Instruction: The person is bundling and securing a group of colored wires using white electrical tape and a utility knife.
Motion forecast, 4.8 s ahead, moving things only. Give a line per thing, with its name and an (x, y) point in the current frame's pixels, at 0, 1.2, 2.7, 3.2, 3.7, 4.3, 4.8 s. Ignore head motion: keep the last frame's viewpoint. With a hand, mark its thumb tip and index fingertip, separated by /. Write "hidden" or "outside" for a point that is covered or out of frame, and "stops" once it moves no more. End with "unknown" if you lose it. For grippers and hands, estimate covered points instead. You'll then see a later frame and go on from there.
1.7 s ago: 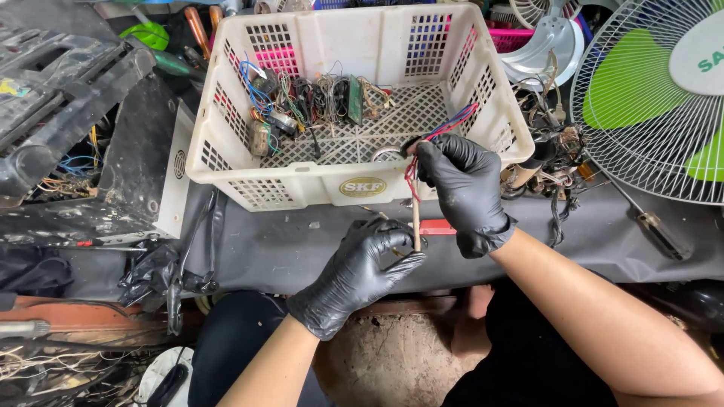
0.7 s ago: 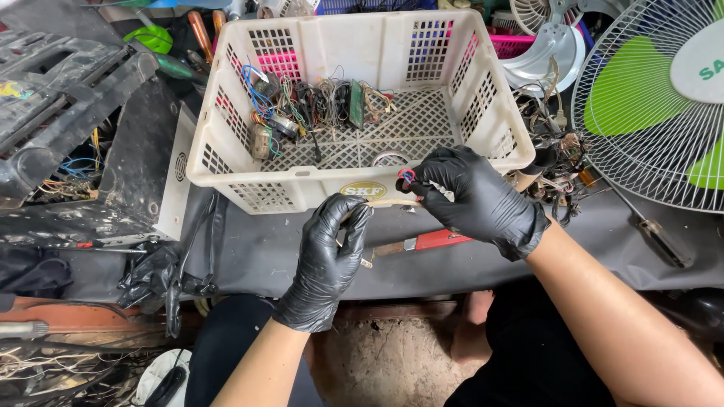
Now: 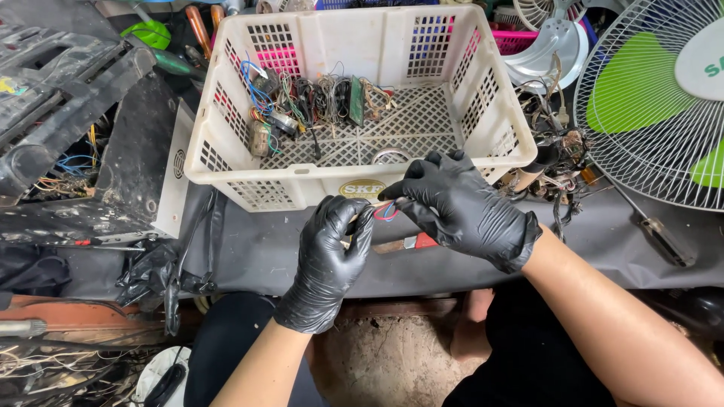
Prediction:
bundle of colored wires with beige sleeve: (379, 210) (347, 186) (318, 195) (318, 192) (377, 222) (394, 217) (392, 218)
left hand: (370, 210)/(368, 207) (370, 203)/(331, 176) (352, 189)/(319, 176) (357, 185)/(337, 169) (404, 238)/(400, 215) (390, 223)/(391, 213) (387, 224)/(382, 218)
right hand: (401, 199)/(391, 198) (368, 211)/(356, 218) (352, 215)/(338, 197) (355, 228)/(346, 208) (397, 217)/(393, 234) (404, 206)/(392, 212) (403, 226)/(382, 204)

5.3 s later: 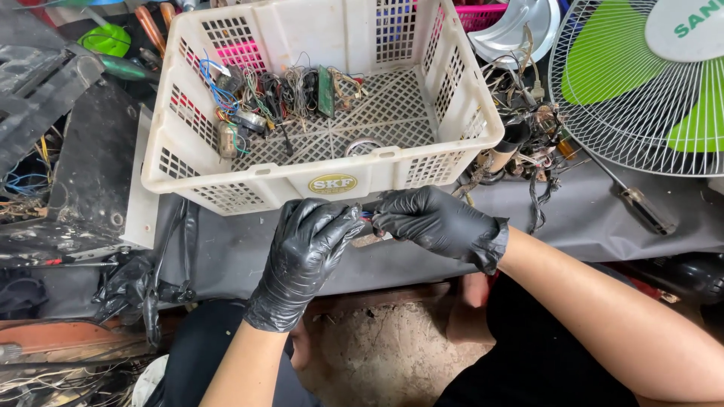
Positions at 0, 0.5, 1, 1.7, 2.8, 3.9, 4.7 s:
bundle of colored wires with beige sleeve: (365, 216) (371, 223) (367, 232) (366, 228) (353, 184) (284, 151) (276, 152)
left hand: (357, 219)/(358, 213) (361, 230)/(360, 223) (358, 231)/(375, 235) (360, 235)/(359, 230) (339, 207)/(347, 222) (284, 178)/(291, 209) (269, 185)/(289, 197)
right hand: (374, 209)/(369, 218) (380, 225)/(373, 220) (388, 223)/(385, 214) (382, 222)/(377, 210) (460, 129)/(438, 120) (375, 140)/(372, 145) (355, 126)/(342, 122)

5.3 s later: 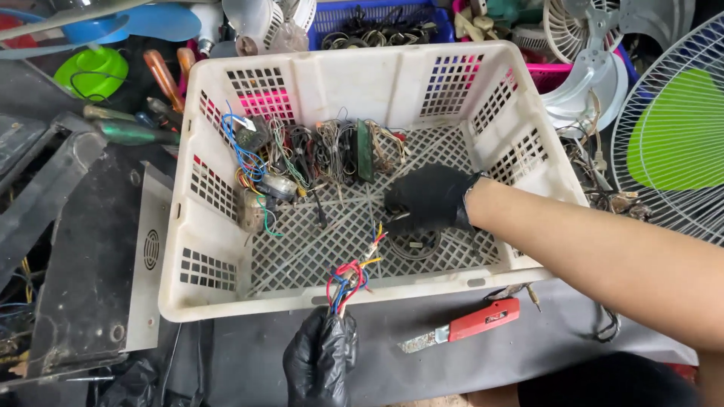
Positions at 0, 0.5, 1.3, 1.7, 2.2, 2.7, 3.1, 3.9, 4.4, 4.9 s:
bundle of colored wires with beige sleeve: (346, 285) (348, 271) (334, 298) (351, 289) (359, 327) (349, 305) (368, 339) (345, 342) (424, 366) (438, 380)
roll of white tape: (414, 239) (401, 213) (499, 384) outside outside outside outside outside outside outside
left hand: (327, 293)/(336, 318) (336, 312)/(351, 324) (342, 354)/(356, 368) (357, 345)/(382, 321) (357, 382)/(342, 351) (355, 357)/(396, 349) (367, 385)/(381, 377) (366, 383)/(368, 361) outside/(387, 397) outside/(402, 403)
right hand: (387, 232)/(404, 218) (390, 192)/(393, 183) (498, 406)/(507, 402) outside outside outside outside outside outside/(445, 405) outside

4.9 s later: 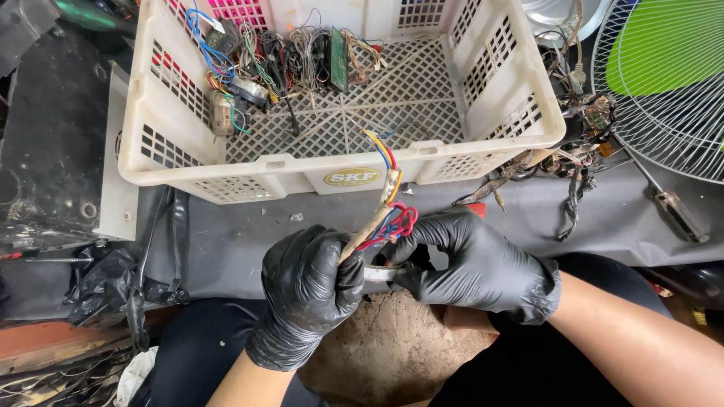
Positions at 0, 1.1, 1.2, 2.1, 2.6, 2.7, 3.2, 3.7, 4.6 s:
bundle of colored wires with beige sleeve: (379, 224) (381, 227) (393, 233) (391, 224) (376, 213) (360, 207) (387, 220) (390, 222) (391, 230)
roll of white tape: (379, 270) (380, 277) (381, 278) (384, 272) (372, 264) (368, 259) (382, 269) (384, 270) (382, 277)
left hand: (356, 256)/(347, 249) (356, 258)/(345, 253) (368, 259)/(354, 259) (368, 256)/(354, 249) (360, 248)/(347, 242) (344, 244)/(339, 240) (369, 251)/(356, 246) (369, 253)/(358, 242) (368, 258)/(352, 256)
right hand: (398, 282)/(390, 269) (379, 285)/(406, 289) (380, 287)/(373, 282) (408, 271)/(414, 279) (381, 281)/(395, 259) (385, 266)/(391, 252) (386, 273)/(388, 266) (382, 273)/(381, 268) (380, 282)/(405, 290)

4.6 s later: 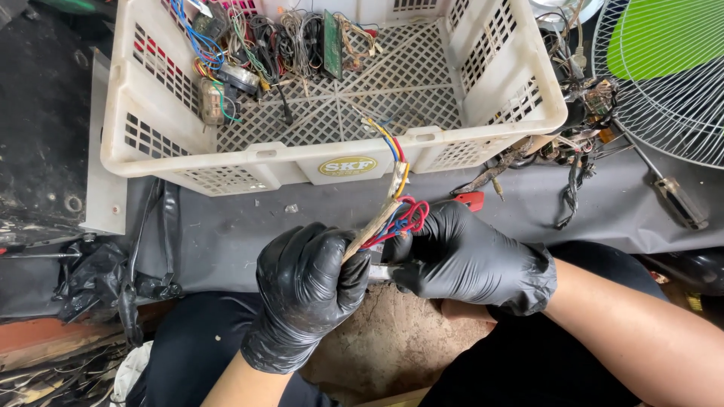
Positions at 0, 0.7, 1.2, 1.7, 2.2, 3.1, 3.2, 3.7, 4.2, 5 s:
bundle of colored wires with beige sleeve: (388, 220) (378, 206) (332, 182) (265, 161) (307, 191) (363, 187) (357, 187) (282, 174) (223, 167) (247, 176)
roll of white tape: (379, 269) (377, 263) (364, 253) (352, 250) (357, 261) (370, 260) (369, 259) (352, 256) (365, 255) (346, 268)
left hand: (365, 250)/(348, 248) (355, 241)/(344, 245) (322, 215)/(324, 235) (276, 209)/(284, 191) (303, 239)/(297, 209) (347, 237)/(339, 212) (340, 245)/(341, 227) (284, 221)/(313, 228) (249, 210)/(275, 194) (263, 220)/(293, 249)
right hand: (377, 274)/(403, 283) (389, 269)/(400, 274) (380, 264)/(385, 251) (399, 276)/(378, 274) (403, 286)/(373, 269) (393, 270)/(379, 268) (399, 269)/(374, 258) (408, 267)/(374, 270) (405, 263)/(393, 274) (399, 290)/(366, 269)

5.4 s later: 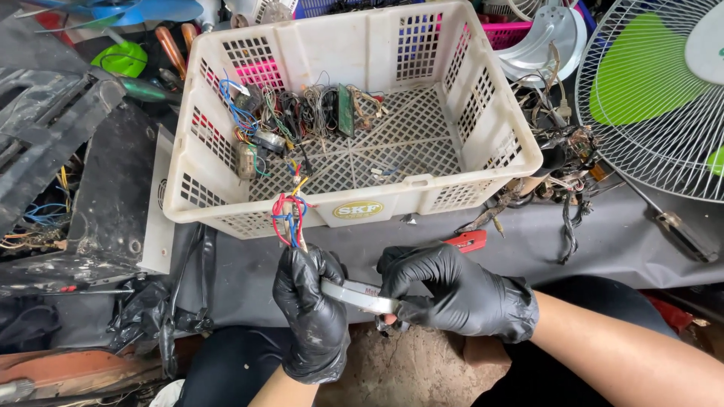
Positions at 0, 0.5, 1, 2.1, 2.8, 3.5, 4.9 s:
bundle of colored wires with beige sleeve: (290, 220) (311, 208) (345, 208) (308, 235) (330, 233) (384, 240) (289, 208)
roll of white tape: (359, 295) (358, 283) (381, 314) (357, 286) (359, 284) (376, 296) (350, 284)
left hand: (300, 257)/(323, 280) (312, 245)/(327, 270) (333, 239)/(340, 265) (303, 271)/(303, 240) (306, 251)/(305, 290) (370, 271)/(353, 279) (296, 238)/(316, 269)
right hand: (392, 316)/(388, 322) (386, 313)/(389, 311) (408, 318)/(377, 304) (388, 316)/(380, 285) (399, 304)/(372, 295) (361, 325)/(352, 306) (370, 294)/(353, 285)

